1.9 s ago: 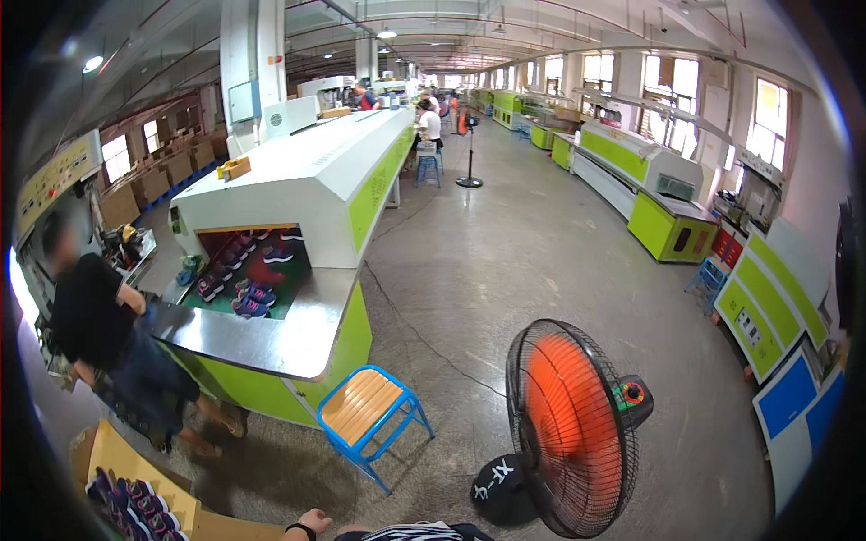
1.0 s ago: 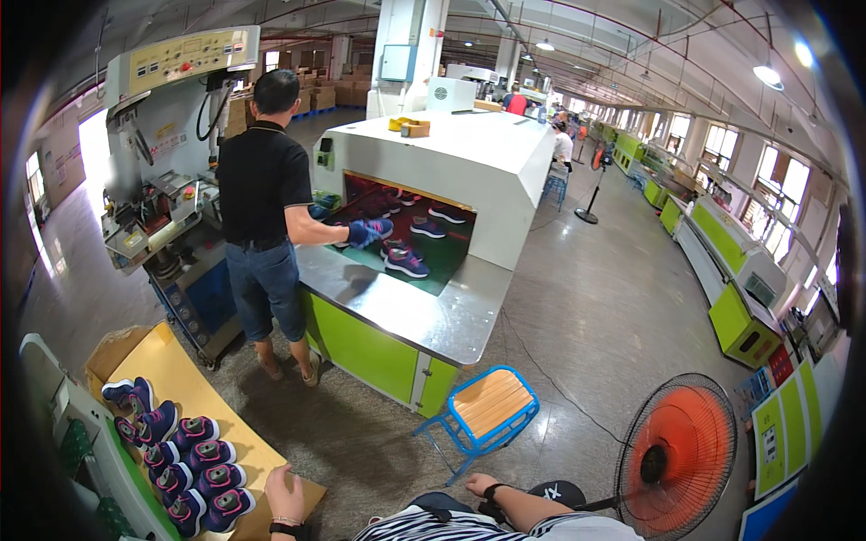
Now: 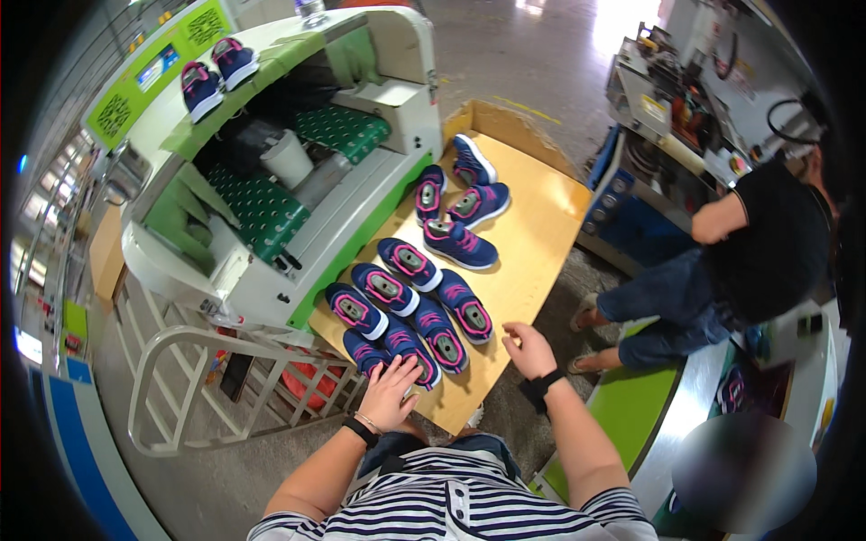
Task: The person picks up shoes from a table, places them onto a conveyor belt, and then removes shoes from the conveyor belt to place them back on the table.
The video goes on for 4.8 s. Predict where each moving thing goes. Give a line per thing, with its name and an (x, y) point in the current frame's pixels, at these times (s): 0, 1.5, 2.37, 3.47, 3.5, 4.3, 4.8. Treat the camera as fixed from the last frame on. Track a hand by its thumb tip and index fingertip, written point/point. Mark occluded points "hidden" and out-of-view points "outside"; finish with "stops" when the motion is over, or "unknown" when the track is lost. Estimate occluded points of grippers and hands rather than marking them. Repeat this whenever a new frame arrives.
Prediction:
navy and pink sneaker: (460, 245) (534, 270) (280, 180) (253, 160) stops
navy and pink sneaker: (430, 193) (430, 193) (378, 124) (318, 102) stops
navy and pink sneaker: (479, 204) (479, 204) (479, 204) (502, 252) (506, 256) (282, 203) (275, 199)
navy and pink sneaker: hidden (490, 133) (490, 133) (551, 262) (556, 263) (531, 252) (340, 119)
left hand: (417, 397)/(420, 368) (431, 299)/(435, 290) (283, 198)/(252, 200) (504, 281)/(475, 247) (511, 287)/(482, 256) (279, 216)/(252, 210) (266, 213)/(243, 209)
right hand: (505, 339)/(506, 326) (520, 299)/(554, 273) (384, 145)/(398, 101) (536, 297)/(566, 278) (542, 298)/(572, 281) (538, 283)/(565, 256) (347, 150)/(354, 117)

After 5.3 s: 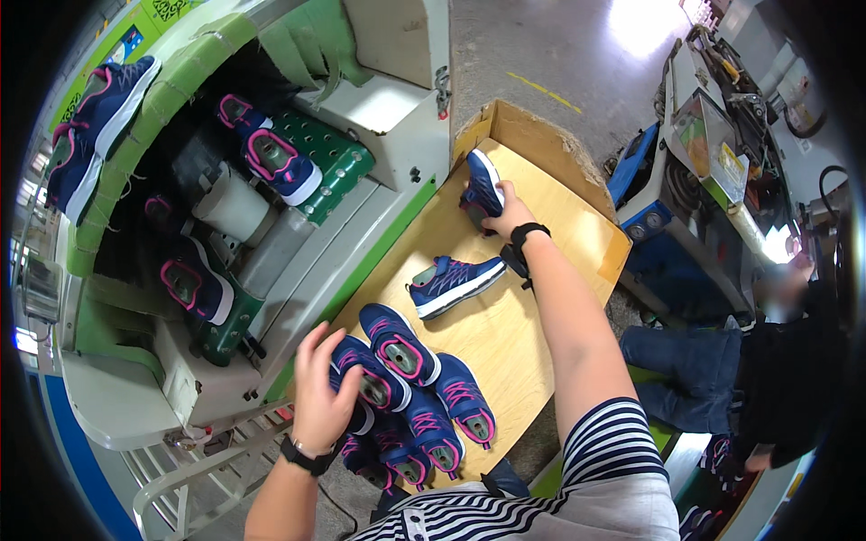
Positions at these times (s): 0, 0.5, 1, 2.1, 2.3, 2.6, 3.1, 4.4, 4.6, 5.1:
navy and pink sneaker: (482, 187) (506, 375) (508, 378) (215, 292) (209, 290) (161, 241) stops
navy and pink sneaker: (457, 285) (459, 291) (564, 348) (367, 188) (284, 163) (269, 146) stops
navy and pink sneaker: hidden hidden hidden hidden (460, 234) (454, 218) (499, 362) (184, 352) (190, 329) (128, 283)
navy and pink sneaker: (399, 345) (399, 345) (399, 345) (399, 345) (399, 345) (399, 345) (399, 345) (344, 363) (266, 234) (192, 165)
navy and pink sneaker: hidden hidden hidden hidden hidden hidden hidden (444, 215) (444, 215) (470, 206)
left hand: (357, 371)/(342, 335) (444, 320)/(433, 268) (537, 403)/(509, 350) (216, 297)/(178, 276) (206, 314)/(173, 291) (287, 429)/(268, 401) (437, 414)/(428, 375) (241, 339)/(192, 315) (235, 325)/(190, 304) (242, 377)/(194, 344)
right hand: (485, 225)/(498, 188) (514, 409)/(518, 379) (549, 383)/(582, 347) (387, 264)/(411, 181) (292, 203)/(307, 145) (448, 243)/(479, 203) (499, 415)/(528, 376) (395, 358)/(401, 311) (330, 250)/(337, 192) (436, 197)/(471, 182)

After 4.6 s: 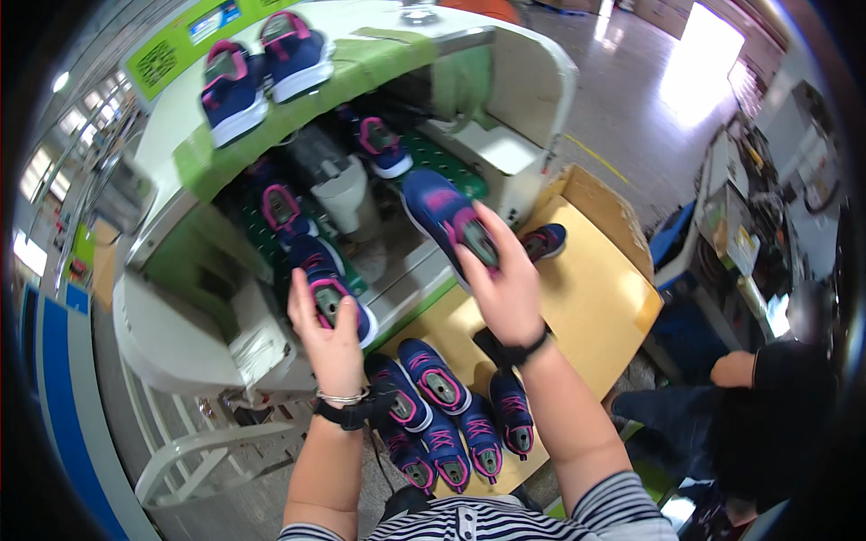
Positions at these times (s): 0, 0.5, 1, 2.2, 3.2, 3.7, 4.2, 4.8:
navy and pink sneaker: (329, 287) (298, 223) (298, 223) (298, 223) (298, 223) (298, 223) (298, 223) hidden
navy and pink sneaker: (451, 223) (395, 150) (395, 150) (395, 150) (395, 150) (395, 150) (395, 150) hidden
navy and pink sneaker: (543, 243) (534, 250) (548, 368) (351, 333) (321, 292) (328, 278) stops
navy and pink sneaker: (511, 413) (511, 413) (511, 413) (528, 442) (440, 187) stops
navy and pink sneaker: hidden hidden hidden hidden (521, 281) (514, 308) (517, 356) (508, 340)
navy and pink sneaker: (433, 375) (433, 375) (433, 375) (433, 375) (433, 375) (433, 375) (440, 376) (566, 394)
left hand: (341, 302)/(296, 272) (344, 348)/(302, 308) (437, 384)/(430, 353) (389, 370)/(330, 334) (314, 293)/(292, 283) (337, 359)/(303, 330) (412, 366)/(388, 329) (520, 371)/(489, 337)
right hand: (461, 254)/(477, 211) (511, 237)/(540, 229) (548, 403)/(555, 371) (528, 471)/(549, 441) (455, 285)/(474, 252) (508, 334)/(508, 328) (448, 386)/(458, 349) (547, 429)/(584, 400)

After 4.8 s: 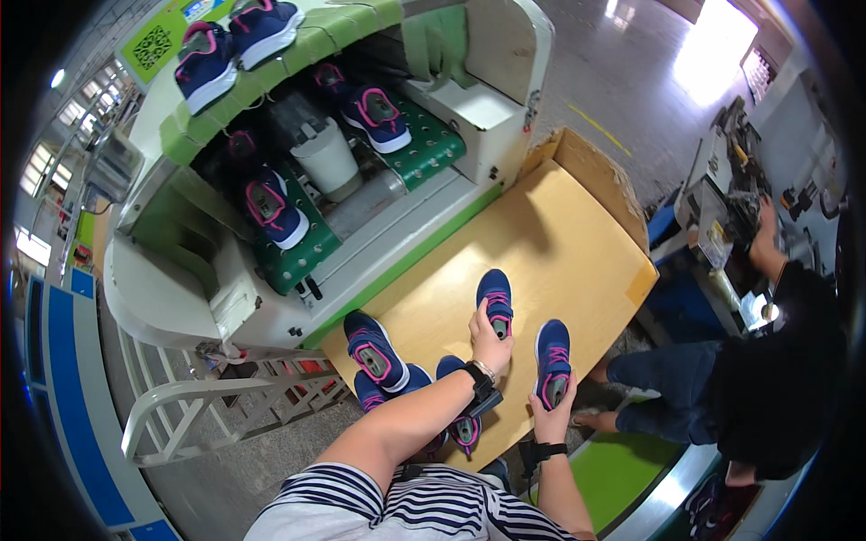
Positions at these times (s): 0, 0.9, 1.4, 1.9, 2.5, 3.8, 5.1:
navy and pink sneaker: (495, 303) (303, 253) (288, 244) (290, 225) stops
navy and pink sneaker: (552, 362) (398, 148) (386, 140) (386, 140) (386, 140) (386, 140) hidden
navy and pink sneaker: hidden (501, 171) (501, 171) (510, 290) (490, 323) (295, 258) (279, 229)
navy and pink sneaker: (461, 413) (461, 413) (461, 413) (461, 413) (493, 421) (399, 156) (376, 130)
left hand: (506, 336)/(475, 299) (333, 273)/(283, 254) (301, 251)/(263, 244) (300, 255)/(254, 235) (495, 323)/(447, 300) (330, 283)/(282, 264) (339, 376)/(321, 349)
right hand: (531, 398)/(571, 371) (416, 183)/(437, 136) (461, 161)/(475, 148) (511, 336)/(536, 295) (502, 441)/(515, 404) (413, 190)/(430, 142) (515, 315)/(535, 278)

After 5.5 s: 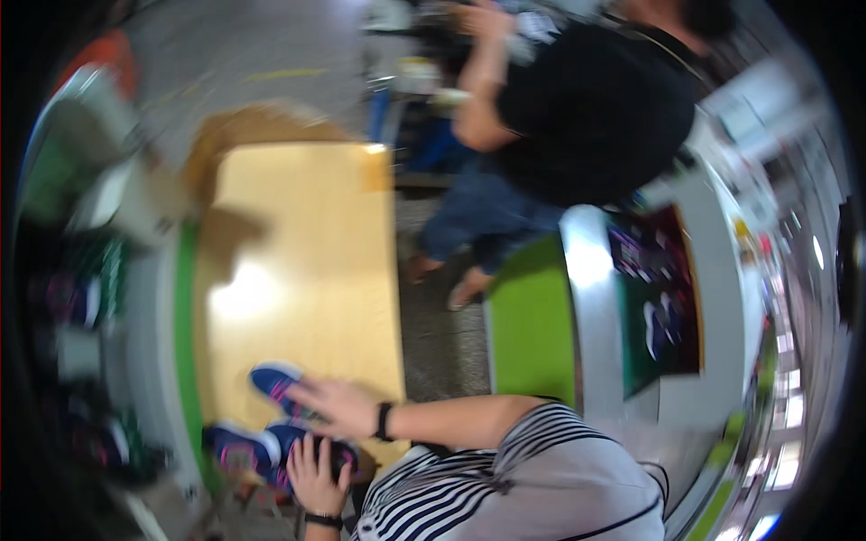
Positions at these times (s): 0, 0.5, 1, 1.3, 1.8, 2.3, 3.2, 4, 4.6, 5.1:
navy and pink sneaker: (287, 390) (331, 411) stops
left hand: (348, 465)/(324, 443) (352, 457)/(334, 433) (354, 444)/(351, 429) (350, 441)/(343, 421) (348, 437)/(341, 419) (351, 434)/(345, 418) (352, 435)/(345, 419) (348, 435)/(342, 422) (346, 439)/(338, 423) (362, 446)/(352, 431)
right hand: (319, 427)/(291, 386) (379, 430)/(388, 396) (461, 498)/(461, 499) (464, 508)/(467, 506) (466, 494)/(466, 491) (462, 493)/(465, 487) (459, 493)/(460, 488) (460, 497)/(460, 496) (462, 498)/(463, 497) (473, 494)/(474, 492)

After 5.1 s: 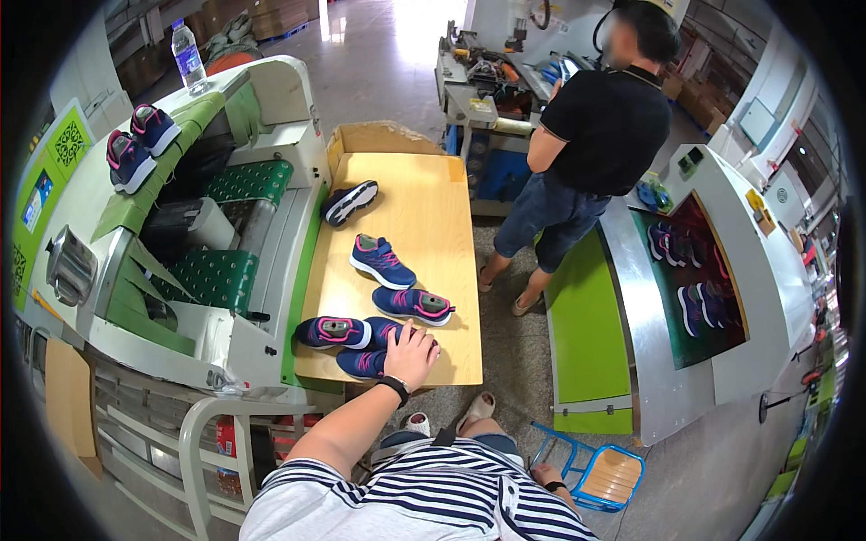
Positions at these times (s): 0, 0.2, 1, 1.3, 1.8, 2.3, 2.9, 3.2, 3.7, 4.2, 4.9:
navy and pink sneaker: (414, 304) (414, 304) (414, 304) (414, 304) (390, 276) (243, 163) stops
navy and pink sneaker: (350, 203) (350, 203) (350, 203) (350, 203) (350, 203) (350, 203) (350, 203) (350, 203) (350, 203) (350, 203) (385, 263)
navy and pink sneaker: (382, 262) (382, 262) (389, 246) (391, 247) (201, 255) (207, 235) stops
navy and pink sneaker: hidden hidden hidden hidden hidden (391, 183) (410, 246) (413, 304) (244, 274) (225, 285) (205, 301)
navy and pink sneaker: (333, 331) (333, 331) (333, 331) (333, 331) (333, 331) (333, 331) (333, 331) (333, 331) (332, 337) (266, 182) (244, 197)
left hand: (439, 350)/(431, 338) (440, 351)/(433, 340) (430, 343)/(418, 325) (402, 308)/(363, 278) (215, 257)/(184, 278) (364, 317)/(319, 304) (422, 348)/(379, 336) (427, 312)/(388, 295) (253, 272)/(211, 287) (228, 260)/(195, 284) (374, 371)/(349, 374)
right hand: (533, 469)/(534, 470) (541, 441)/(544, 438) (388, 287)/(386, 269) (418, 290)/(379, 287) (405, 288)/(393, 255) (264, 218)/(257, 176) (437, 251)/(419, 232) (425, 287)/(402, 285) (338, 343)/(321, 319) (275, 181)/(270, 162) (380, 265)/(372, 257)

